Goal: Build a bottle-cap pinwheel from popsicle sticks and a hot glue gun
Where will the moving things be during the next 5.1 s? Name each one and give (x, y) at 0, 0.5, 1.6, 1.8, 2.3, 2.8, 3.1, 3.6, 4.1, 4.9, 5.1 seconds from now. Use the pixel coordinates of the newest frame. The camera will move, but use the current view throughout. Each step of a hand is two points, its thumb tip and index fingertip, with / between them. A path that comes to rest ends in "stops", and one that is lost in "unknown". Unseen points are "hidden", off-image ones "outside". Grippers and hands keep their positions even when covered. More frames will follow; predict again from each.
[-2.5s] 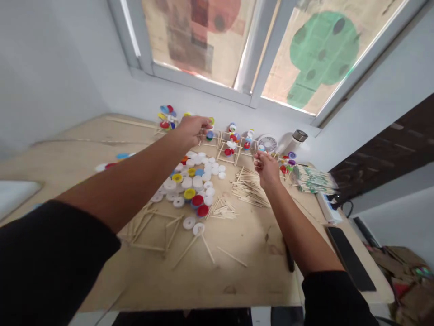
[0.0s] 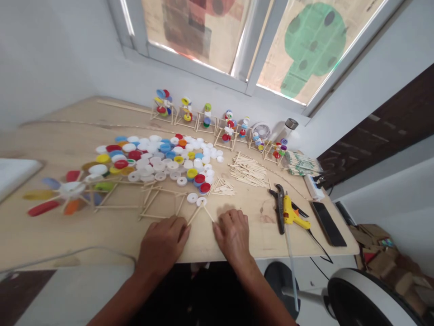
multicolored bottle-cap pinwheel rotor with axle: (71, 190) (71, 190) (71, 190) (71, 190) (71, 190) (66, 188) (77, 183) (54, 195) (58, 190) stops
two wooden sticks joined in an L: (201, 212) (203, 211) (181, 204) (176, 204) (165, 203) stops
left hand: (186, 226)/(185, 233) (186, 227)/(185, 233) (172, 216)/(175, 218) (165, 218)/(168, 220) (30, 209)/(35, 210) (57, 187)/(64, 186) (71, 180)/(76, 183) (13, 192)/(14, 198) (29, 180)/(29, 191) (33, 175)/(29, 189) (31, 173)/(26, 188)
right hand: (217, 223)/(218, 223) (214, 225)/(214, 230) (203, 197)/(205, 198) (207, 201)/(206, 204) (208, 225)/(199, 225) (196, 229)/(188, 228) (200, 232)/(191, 231) stops

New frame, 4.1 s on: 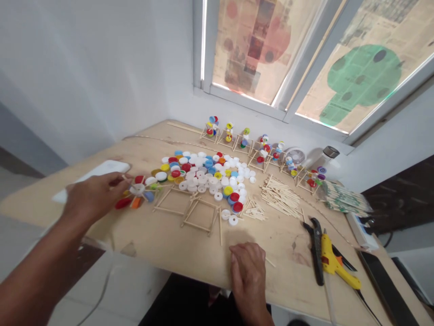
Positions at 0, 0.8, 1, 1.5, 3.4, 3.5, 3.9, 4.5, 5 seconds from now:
multicolored bottle-cap pinwheel rotor with axle: (138, 189) (137, 189) (138, 189) (139, 190) (171, 255) (187, 256) (204, 255) (207, 256) (195, 247)
left hand: (128, 180)/(124, 188) (130, 177)/(124, 186) (130, 176)/(123, 185) (141, 180)/(130, 187) (171, 256)/(167, 240) (182, 255)/(179, 243) (198, 253)/(195, 249) (192, 240)/(194, 240) (180, 230)/(178, 235)
right hand: (237, 257)/(229, 254) (236, 256)/(227, 252) (236, 256)/(227, 252) (234, 256)/(224, 254) (207, 262)/(200, 255) (207, 264)/(202, 258) (217, 259)/(212, 268) (225, 257)/(222, 265) (213, 250)/(210, 257)

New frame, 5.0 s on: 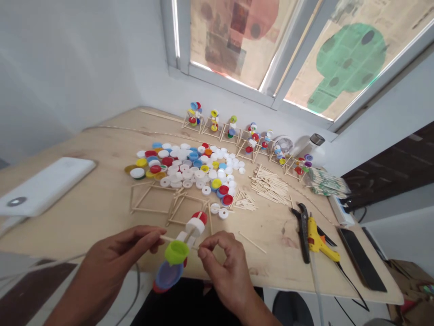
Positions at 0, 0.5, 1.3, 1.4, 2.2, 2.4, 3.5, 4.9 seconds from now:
multicolored bottle-cap pinwheel rotor with axle: (182, 247) (183, 215) (191, 203) (191, 203) (192, 202) (192, 202) (191, 203) (187, 213)
wooden stick pinwheel stand: (185, 206) (185, 206) (185, 206) (185, 206) (185, 206) (186, 208) (185, 210) (180, 224)
left hand: (163, 232)/(161, 236) (156, 204)/(159, 200) (169, 198)/(171, 194) (169, 199)/(172, 194) (171, 201)/(172, 193) (172, 201)/(173, 194) (172, 201)/(174, 195) (163, 206)/(168, 201)
right hand: (202, 249)/(199, 256) (200, 214)/(196, 220) (205, 204)/(202, 209) (205, 204)/(202, 209) (208, 207)/(203, 203) (203, 208)/(202, 201) (204, 204)/(203, 207) (203, 213)/(201, 217)

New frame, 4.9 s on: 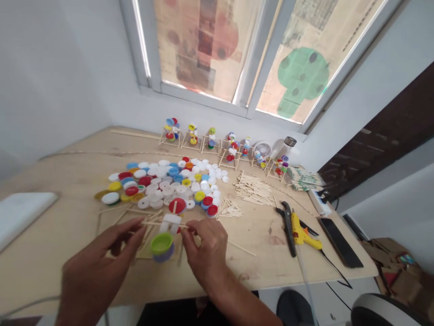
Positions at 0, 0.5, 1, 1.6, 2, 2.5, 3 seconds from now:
multicolored bottle-cap pinwheel rotor with axle: (168, 230) (188, 219) (223, 191) (219, 157) (209, 127) (173, 122) (141, 125)
wooden stick pinwheel stand: (159, 241) (177, 231) (212, 204) (210, 171) (203, 145) (172, 137) (142, 136)
left hand: (141, 228)/(147, 222) (163, 214)/(164, 209) (205, 185)/(205, 181) (204, 151)/(204, 145) (195, 122)/(193, 118) (162, 119)/(160, 117) (127, 122)/(126, 121)
right hand: (184, 226)/(183, 231) (206, 218)/(202, 222) (234, 194)/(231, 197) (229, 161)/(228, 165) (218, 131)/(218, 135) (182, 125)/(185, 128) (149, 126)/(153, 130)

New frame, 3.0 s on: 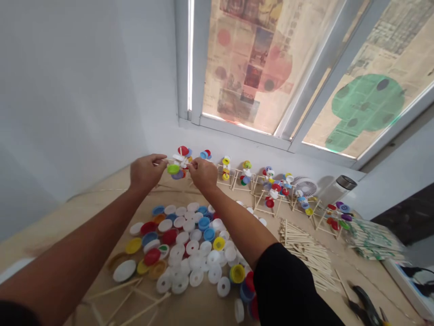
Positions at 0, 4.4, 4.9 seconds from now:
right hand: (188, 165)/(191, 168) (308, 259)/(303, 256) (317, 267)/(311, 263)

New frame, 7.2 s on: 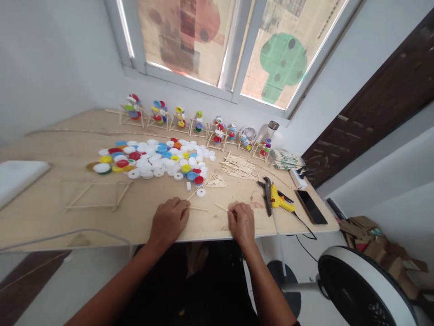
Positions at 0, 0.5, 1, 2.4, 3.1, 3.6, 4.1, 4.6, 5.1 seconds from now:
two wooden sticks joined in an L: (193, 203) (192, 202) (189, 210) (176, 226) (186, 213) (180, 211) (185, 211) (190, 211) (174, 199)
white bottle cap with a hole: (189, 187) (189, 187) (189, 187) (189, 187) (188, 185) (186, 194) (196, 209) (219, 202) (219, 201)
left hand: (184, 209)/(190, 208) (181, 209)/(188, 208) (180, 215)/(181, 216) (174, 220)/(174, 226) (187, 187)/(190, 183) (188, 196)/(183, 192) (193, 214)/(198, 208) (170, 216)/(186, 211) (168, 198)/(175, 199)
right hand: (232, 212)/(230, 216) (233, 212)/(230, 215) (224, 208)/(220, 211) (197, 217)/(194, 212) (201, 212)/(200, 220) (197, 207)/(196, 200) (195, 212)/(194, 207) (219, 203)/(218, 199) (221, 204)/(218, 198)

